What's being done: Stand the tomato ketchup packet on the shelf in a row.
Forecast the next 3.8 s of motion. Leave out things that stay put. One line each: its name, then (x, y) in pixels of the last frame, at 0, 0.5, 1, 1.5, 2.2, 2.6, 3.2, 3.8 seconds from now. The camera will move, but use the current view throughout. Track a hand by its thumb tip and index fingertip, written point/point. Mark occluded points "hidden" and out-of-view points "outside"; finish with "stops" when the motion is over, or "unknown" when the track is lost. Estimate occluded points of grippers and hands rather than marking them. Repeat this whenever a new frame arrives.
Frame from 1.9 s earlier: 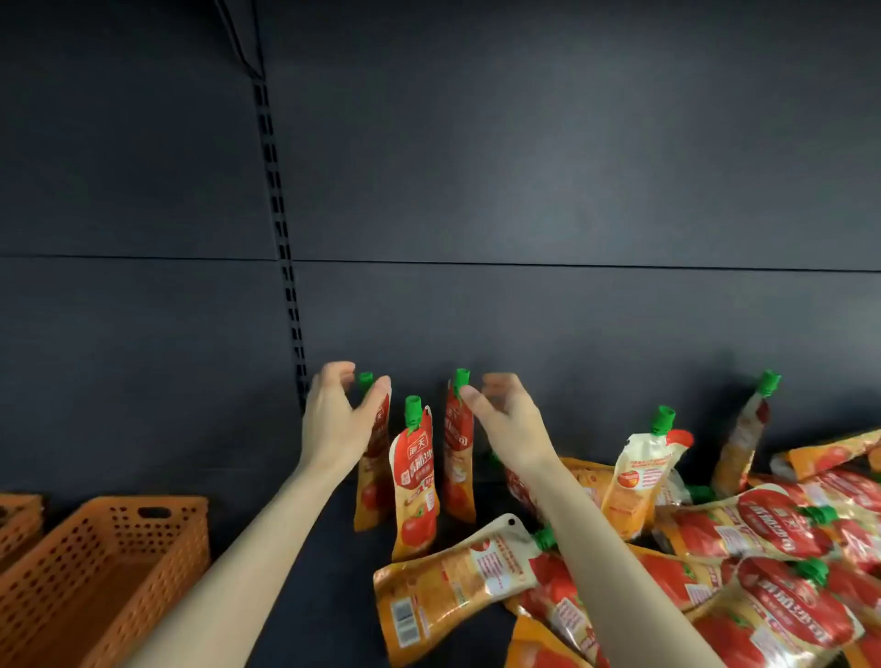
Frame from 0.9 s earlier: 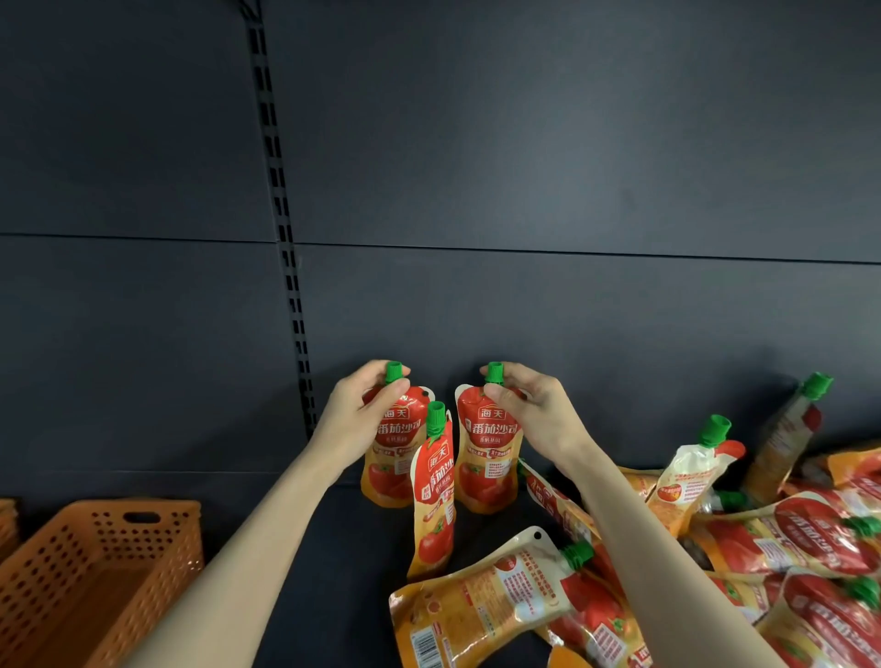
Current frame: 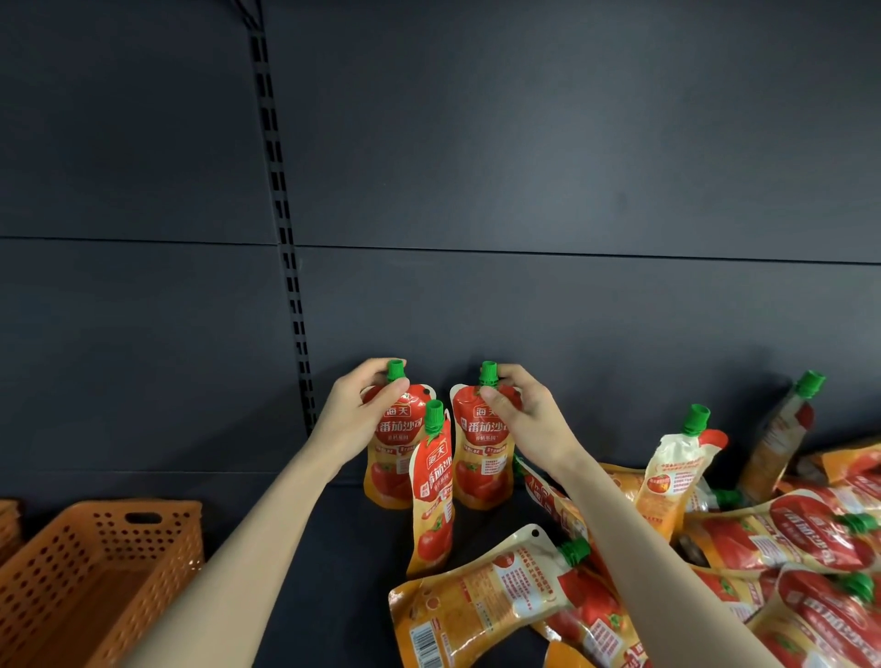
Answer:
red ketchup pouch with green cap: (395, 446) (398, 412) stops
red ketchup pouch with green cap: (483, 445) (495, 423) stops
red ketchup pouch with green cap: (431, 493) (431, 493) (435, 487) (435, 494) (392, 488) (384, 479) (391, 472) (390, 473)
red ketchup pouch with green cap: (553, 501) (553, 501) (564, 509) (603, 500) (536, 439) (471, 473) (480, 474) (479, 476)
left hand: (406, 376)/(408, 358) (408, 429)/(390, 413) (449, 503)/(435, 479) (435, 510)/(439, 503) (402, 502)/(393, 476) (404, 516)/(387, 471) (403, 506)/(388, 463) (396, 507)/(363, 465)
right hand: (483, 385)/(482, 367) (534, 440)/(541, 411) (568, 531)/(571, 495) (630, 526)/(622, 496) (515, 458)/(528, 432) (460, 493)/(468, 460) (474, 491)/(487, 450) (479, 493)/(498, 459)

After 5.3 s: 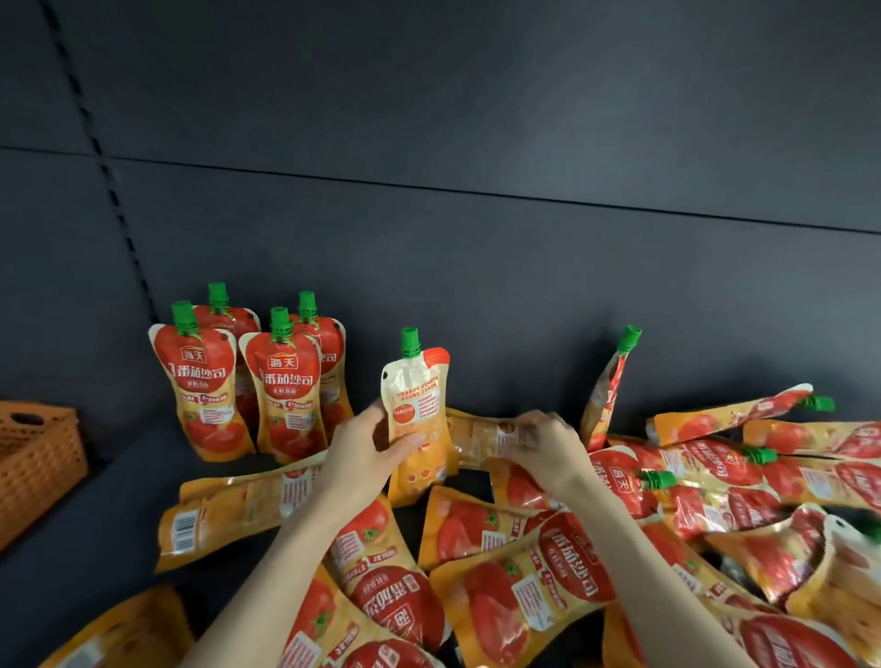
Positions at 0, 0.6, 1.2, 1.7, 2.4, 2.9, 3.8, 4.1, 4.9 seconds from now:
red ketchup pouch with green cap: (417, 424) (395, 425) (408, 425) (419, 426) (409, 414) (416, 395) (424, 389) stops
red ketchup pouch with green cap: (489, 439) (467, 441) (488, 409) (482, 405) (474, 404) (487, 392) (498, 394) stops
left hand: (422, 430)/(409, 398) (406, 430)/(386, 387) (427, 421)/(406, 369) (437, 435)/(439, 369) (438, 414)/(403, 367) (430, 406)/(406, 363) (426, 416)/(413, 376) (425, 414)/(409, 376) (426, 404)/(400, 364)
right hand: (496, 444)/(513, 419) (489, 441)/(506, 398) (504, 362)/(517, 331) (503, 356)/(497, 327) (476, 370)/(494, 339) (483, 395)/(494, 360) (492, 411)/(499, 380) (491, 407)/(500, 378) (496, 405)/(518, 376)

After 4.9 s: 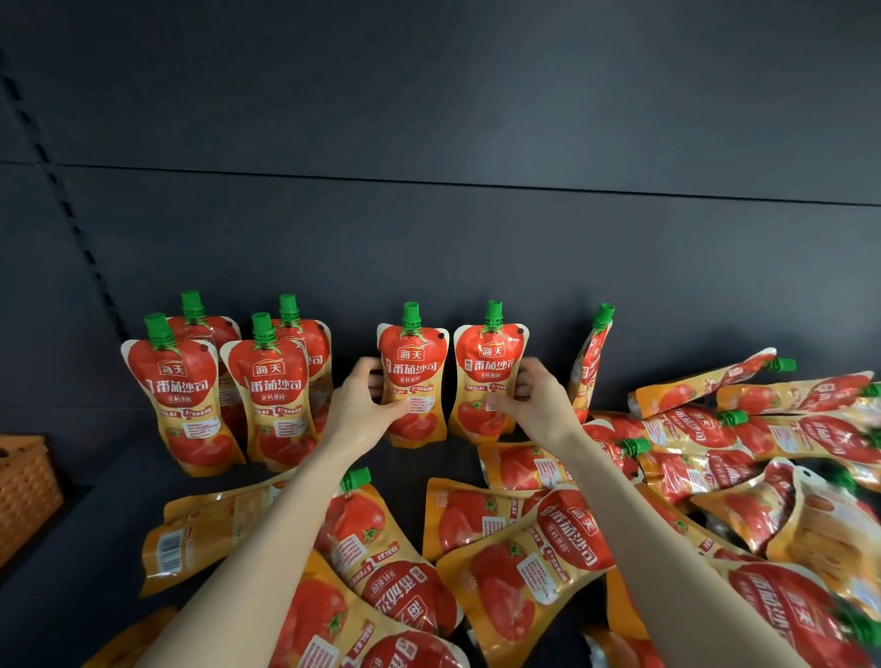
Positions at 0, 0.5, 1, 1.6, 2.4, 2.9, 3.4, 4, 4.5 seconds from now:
red ketchup pouch with green cap: (413, 383) (416, 360) stops
red ketchup pouch with green cap: (486, 380) (497, 367) stops
red ketchup pouch with green cap: (588, 368) (588, 368) (588, 368) (596, 368) (591, 404) (388, 393) (362, 395) (351, 412) (352, 414)
red ketchup pouch with green cap: (702, 384) (702, 384) (702, 384) (710, 388) (663, 387) (488, 401) (438, 394) (440, 416) (434, 415)
left hand: (416, 397)/(387, 360) (425, 398)/(409, 369) (615, 385)/(576, 362) (605, 375)/(577, 359) (570, 372)/(554, 340) (408, 385)/(403, 360) (377, 399)/(369, 366) (361, 414)/(351, 374) (362, 421)/(350, 377)
right hand: (486, 392)/(505, 362) (533, 396)/(536, 374) (699, 382)/(702, 392) (694, 365)/(696, 390) (679, 314)/(592, 345) (496, 372)/(495, 366) (451, 375)/(452, 360) (437, 415)/(454, 377) (433, 425)/(452, 377)

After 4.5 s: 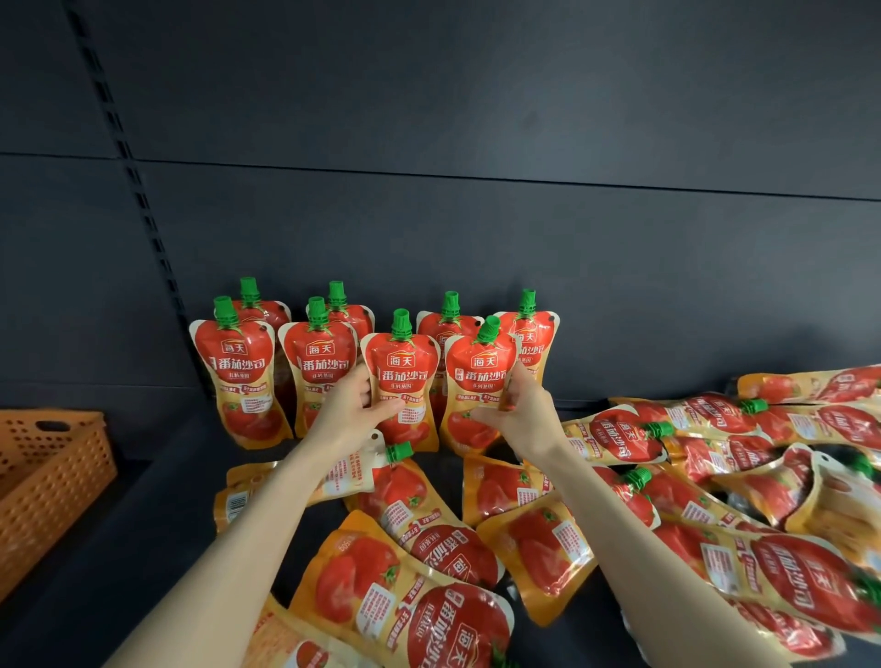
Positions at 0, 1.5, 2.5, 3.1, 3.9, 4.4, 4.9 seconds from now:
red ketchup pouch with green cap: (324, 478) (305, 468) (239, 443) (223, 445) (247, 440) (258, 427) (263, 422)
red ketchup pouch with green cap: (429, 525) (402, 512) (349, 486) (337, 467) (359, 446) (368, 430) (367, 427)
left hand: (405, 399)/(392, 359) (294, 490)/(308, 460) (251, 458)/(245, 420) (242, 451)/(235, 414) (266, 455)/(255, 416) (276, 453)/(260, 409) (276, 450)/(259, 412)
right hand: (471, 404)/(486, 361) (370, 517)/(405, 463) (342, 469)/(345, 448) (353, 459)/(351, 383) (333, 466)/(363, 417) (347, 461)/(387, 412) (347, 457)/(388, 414)

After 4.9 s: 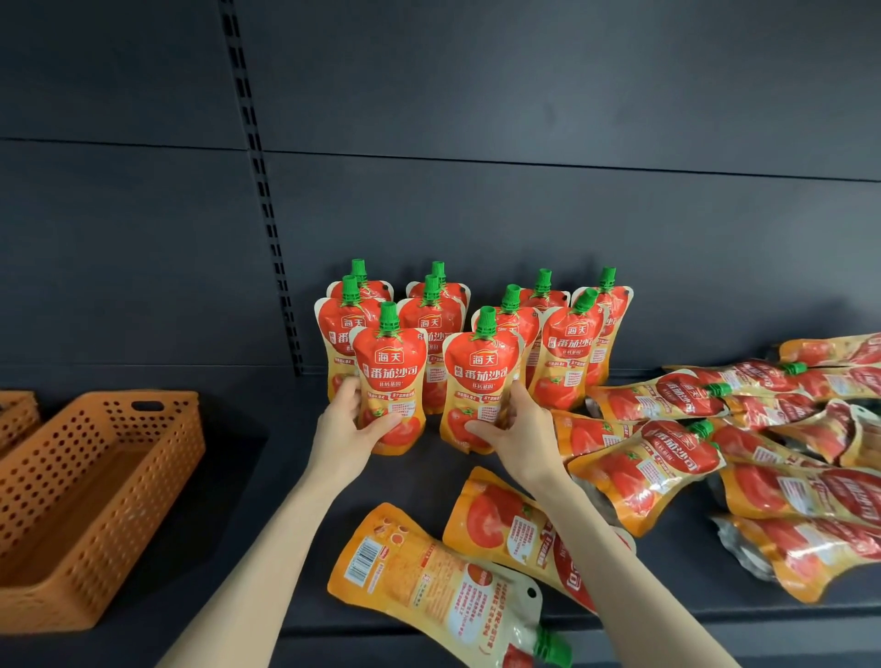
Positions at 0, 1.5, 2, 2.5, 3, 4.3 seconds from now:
red ketchup pouch with green cap: (655, 398) (655, 398) (640, 401) (658, 394) (682, 385) (676, 342)
red ketchup pouch with green cap: (734, 379) (734, 379) (734, 379) (740, 378) (753, 378) (736, 342)
left hand: (403, 411)/(383, 379) (690, 402)/(687, 398) (699, 389)/(656, 368) (711, 388)/(688, 368) (734, 382)/(710, 358) (692, 353)/(676, 325)
right hand: (466, 416)/(492, 379) (765, 407)/(747, 407) (762, 366)/(755, 344) (743, 382)/(745, 352) (757, 383)/(754, 351) (732, 355)/(729, 335)

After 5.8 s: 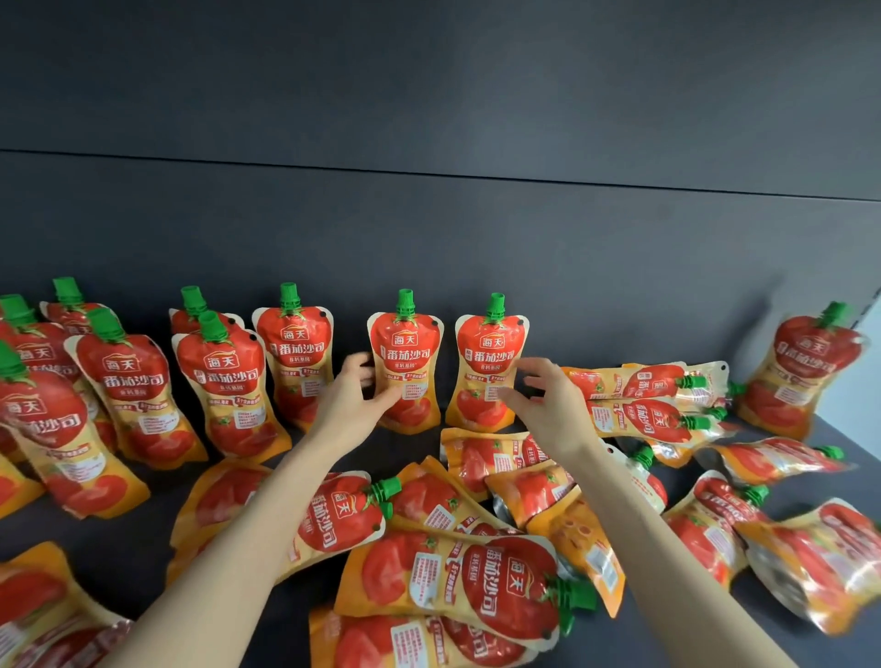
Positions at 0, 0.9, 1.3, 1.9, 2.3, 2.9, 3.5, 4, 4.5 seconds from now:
red ketchup pouch with green cap: (224, 496) (224, 496) (236, 488) (259, 507) (232, 502) (181, 446) (201, 440) (200, 441) (147, 458)
red ketchup pouch with green cap: (303, 528) (276, 539) (283, 538) (316, 521) (305, 518) (273, 429) (298, 420) (301, 421) (244, 439)
left hand: (400, 385)/(370, 349) (227, 546)/(227, 509) (256, 557)/(271, 501) (254, 485)/(273, 451) (233, 487)/(236, 463) (190, 460)/(184, 413) (209, 466)/(200, 413) (212, 463)/(196, 413) (28, 578)/(43, 540)
right hand: (499, 382)/(512, 357) (314, 536)/(328, 517) (291, 520)/(368, 451) (334, 469)/(343, 462) (327, 470)/(339, 455) (280, 411)/(289, 382) (291, 437)/(319, 398) (297, 440)/(329, 398) (195, 554)/(193, 542)

